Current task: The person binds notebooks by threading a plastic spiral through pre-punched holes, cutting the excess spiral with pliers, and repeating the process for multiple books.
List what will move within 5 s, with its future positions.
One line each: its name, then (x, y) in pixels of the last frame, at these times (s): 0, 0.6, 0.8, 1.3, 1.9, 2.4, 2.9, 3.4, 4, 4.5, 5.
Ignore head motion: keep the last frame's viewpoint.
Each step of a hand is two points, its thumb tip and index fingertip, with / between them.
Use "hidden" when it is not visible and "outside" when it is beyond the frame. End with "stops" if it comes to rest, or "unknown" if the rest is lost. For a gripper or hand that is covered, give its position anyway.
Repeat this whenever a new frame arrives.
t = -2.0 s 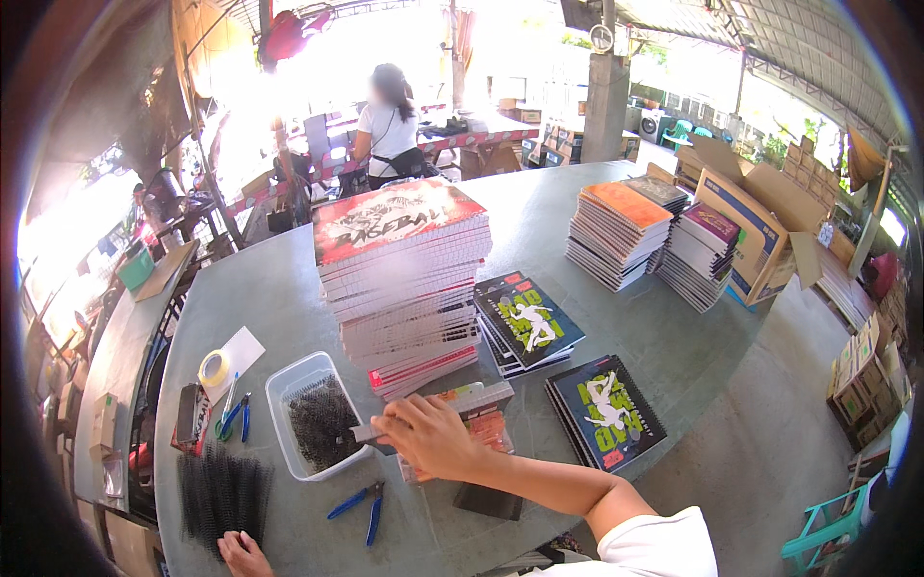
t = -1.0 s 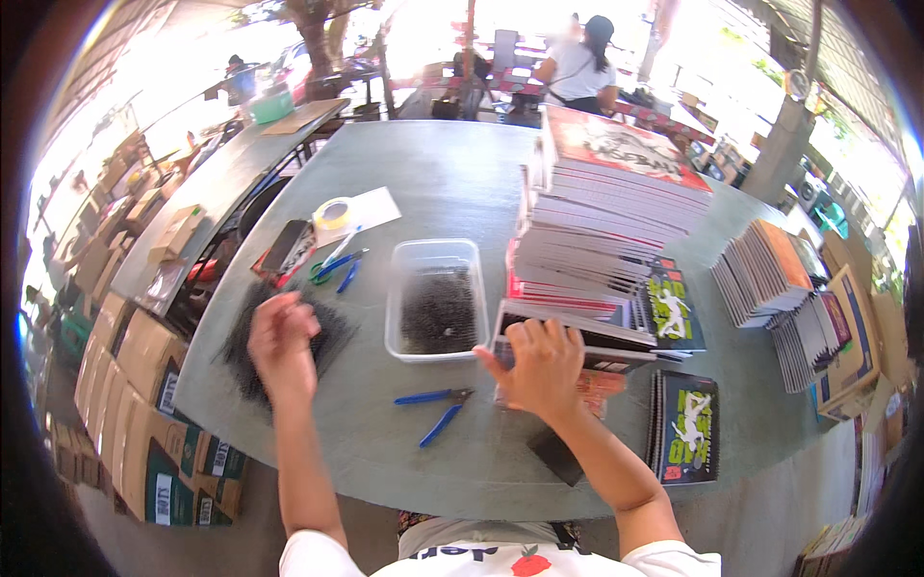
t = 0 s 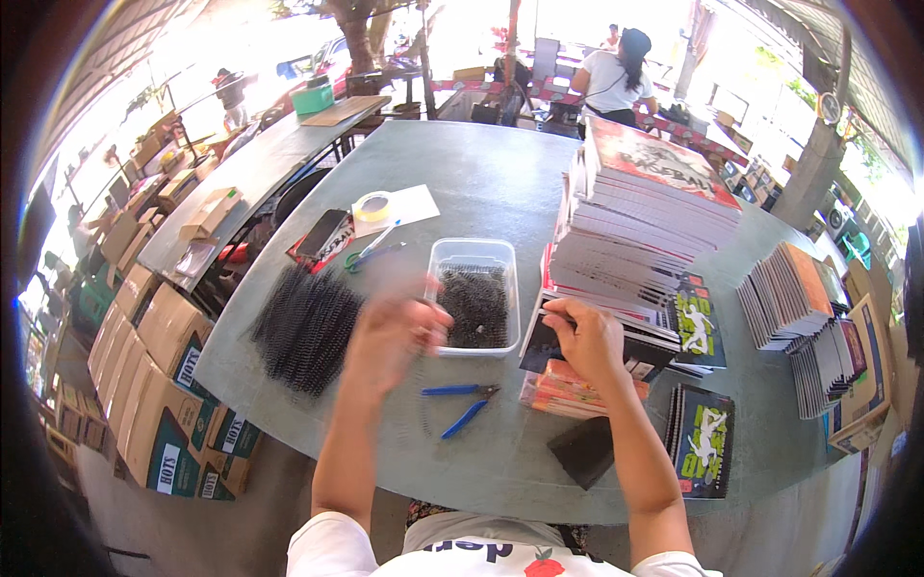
black rubber pad: (583, 452) (583, 452) (583, 452) (583, 452) (583, 452) (583, 457) (531, 383) (540, 383) (554, 358) (587, 371) (601, 346)
dark badminton-cover notebook: (606, 351) (604, 357) (607, 356) (600, 357) (603, 355) (589, 356) (584, 360) (587, 359) (600, 361) (605, 363) (627, 362)
black plastic spiral coil: (404, 330) (477, 342) (474, 332) (460, 328) (460, 324) (470, 325) (484, 328) (507, 331) (552, 336) (565, 339) (597, 347)
left hand: (414, 309)/(425, 294) (511, 349)/(519, 351) (515, 339)/(513, 343) (505, 328)/(513, 326) (507, 332)/(505, 321) (565, 442)/(577, 398) (493, 371)/(496, 338) (519, 368)/(534, 348) (553, 378)/(564, 362) (564, 346)/(581, 328) (592, 333)/(612, 318)
right hand: (544, 322)/(547, 314) (536, 336)/(536, 324) (537, 337)/(534, 323) (538, 340)/(530, 328) (533, 332)/(540, 325) (565, 348)/(572, 338) (575, 354)/(575, 344) (584, 362)/(579, 346) (632, 369)/(628, 361) (631, 364)/(627, 356) (658, 355)/(635, 361)

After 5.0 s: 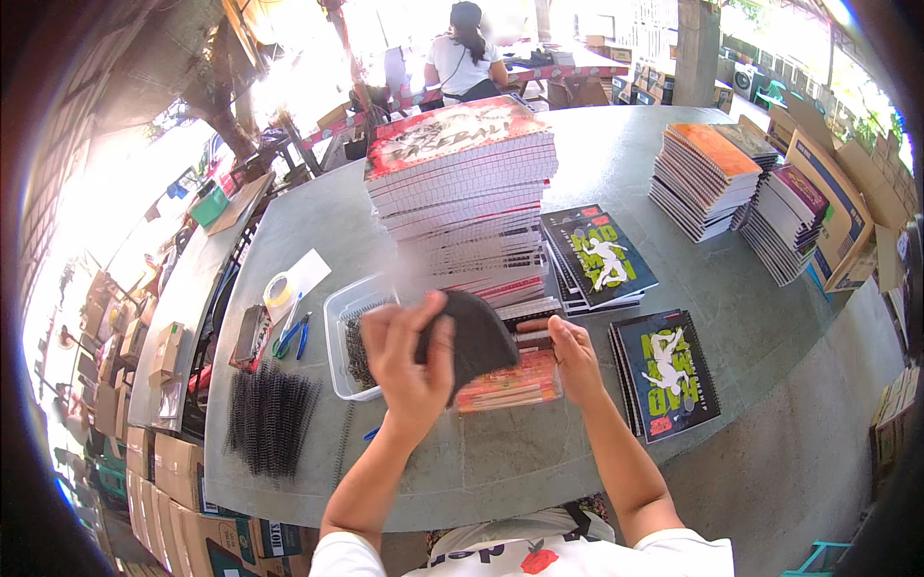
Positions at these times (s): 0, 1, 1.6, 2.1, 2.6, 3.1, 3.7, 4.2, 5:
blue-handled cutting pliers: (372, 433) (372, 433) (372, 433) (404, 425) (359, 392) (336, 404) (394, 430) (405, 434) (384, 442)
black rubber pad: (469, 339) (505, 435) stops
dark badminton-cover notebook: (520, 338) (465, 353) (465, 348) (469, 356) (462, 344) (460, 345) (480, 370) (676, 381) (655, 375)
black plastic spiral coil: (469, 340) (466, 343) (467, 335) (471, 342) (461, 327) (466, 326) (486, 362) (637, 384) (626, 381)
black plastic spiral coil: (344, 440) (344, 440) (344, 440) (344, 440) (344, 440) (344, 440) (344, 440) (344, 440) (317, 426)
left hand: (452, 332)/(457, 311) (536, 348)/(537, 325) (555, 343)/(549, 326) (406, 444)/(405, 413) (399, 390)/(409, 377) (382, 384)/(409, 383) (411, 441)/(395, 411) (410, 440)/(393, 413) (313, 411)/(316, 402)
right hand: (549, 317)/(530, 331) (535, 349)/(529, 335) (546, 348)/(535, 338) (417, 367)/(413, 349) (413, 345)/(394, 335) (400, 348)/(398, 335) (486, 375)/(464, 355) (630, 367)/(635, 339) (438, 340)/(423, 323)

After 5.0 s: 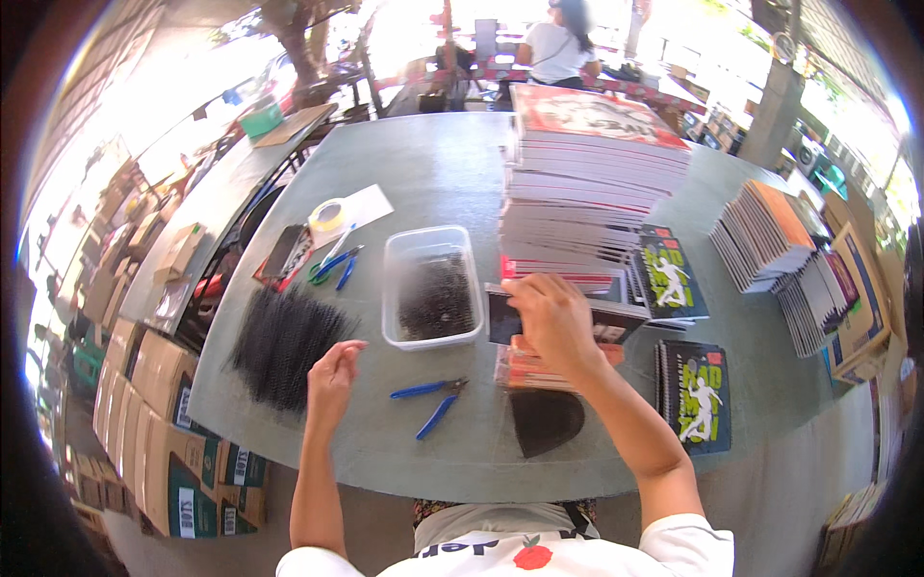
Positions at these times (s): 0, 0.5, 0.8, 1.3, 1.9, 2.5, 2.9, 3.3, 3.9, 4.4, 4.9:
blue-handled cutting pliers: (437, 400) (437, 400) (437, 400) (437, 400) (437, 400) (456, 340) (454, 323) (457, 322) (445, 388) stops
black rubber pad: (546, 420) (546, 420) (546, 420) (546, 420) (546, 420) (546, 420) (546, 420) (546, 420) (559, 439) (510, 381) (496, 368)
dark badminton-cover notebook: (563, 320) (574, 328) (577, 325) (570, 325) (579, 317) (574, 320) (572, 318) (575, 319) (574, 327) (553, 335) (538, 333)
black plastic spiral coil: (351, 368) (401, 333) (421, 325) (408, 326) (431, 304) (427, 323) (431, 310) (431, 312) (425, 326) (419, 340) (420, 327)
left hand: (349, 350)/(352, 342) (432, 340)/(434, 326) (472, 321)/(469, 314) (465, 318)/(459, 316) (484, 349)/(479, 327) (448, 384)/(445, 347) (435, 351)/(432, 304) (441, 346)/(431, 324) (563, 422)/(570, 384) (482, 360)/(492, 337) (479, 352)/(478, 336)
right hand: (514, 309)/(505, 288) (483, 333)/(507, 323) (481, 319)/(504, 313) (477, 320)/(482, 309) (503, 311)/(506, 300) (487, 313)/(491, 300) (484, 315)/(491, 300) (490, 312)/(494, 300) (489, 323)/(490, 305) (557, 333)/(558, 322) (548, 332)/(544, 324)

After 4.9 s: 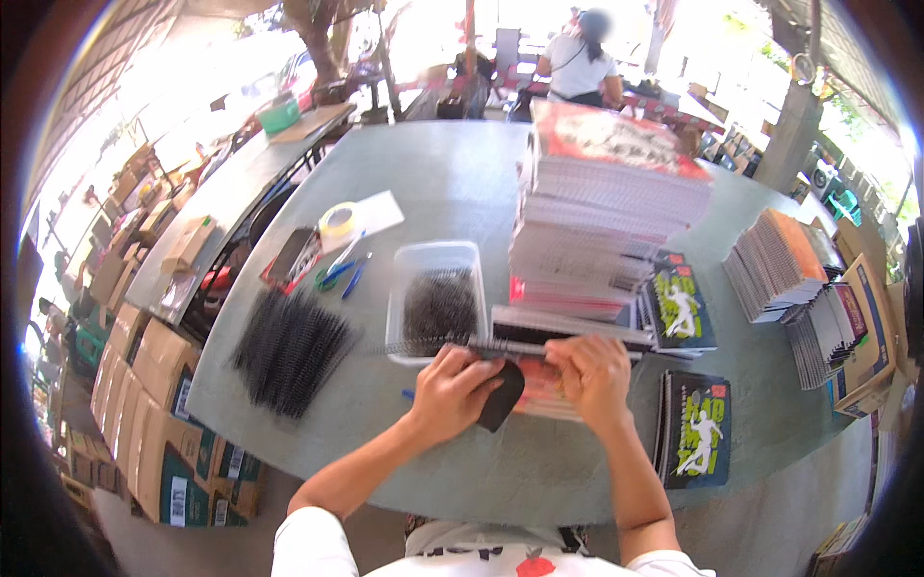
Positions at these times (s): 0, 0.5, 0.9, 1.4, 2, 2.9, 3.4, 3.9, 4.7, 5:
black rubber pad: (500, 395) (507, 384) (502, 336) (524, 336) (563, 352) (594, 391) (555, 454) stops
dark badminton-cover notebook: (546, 356) (544, 350) (565, 358) (572, 360) (590, 361) (559, 360) stops
black plastic spiral coil: (426, 348) (429, 327) (469, 336) (492, 339) (520, 339) (552, 354) stops
left hand: (485, 376)/(484, 361) (492, 363)/(499, 338) (491, 330)/(499, 305) (518, 330)/(525, 307) (553, 354)/(557, 336) (595, 384)/(604, 361) (578, 377)/(593, 356) (579, 383)/(591, 367) (591, 381)/(596, 363) (587, 384)/(586, 370)
right hand: (555, 360)/(552, 353) (553, 358)/(552, 349) (586, 361)/(591, 354) (598, 358)/(599, 348) (596, 360)/(599, 350) (639, 354)/(603, 351) (588, 378)/(594, 357) (598, 385)/(605, 365) (611, 378)/(614, 365) (608, 380)/(615, 370)

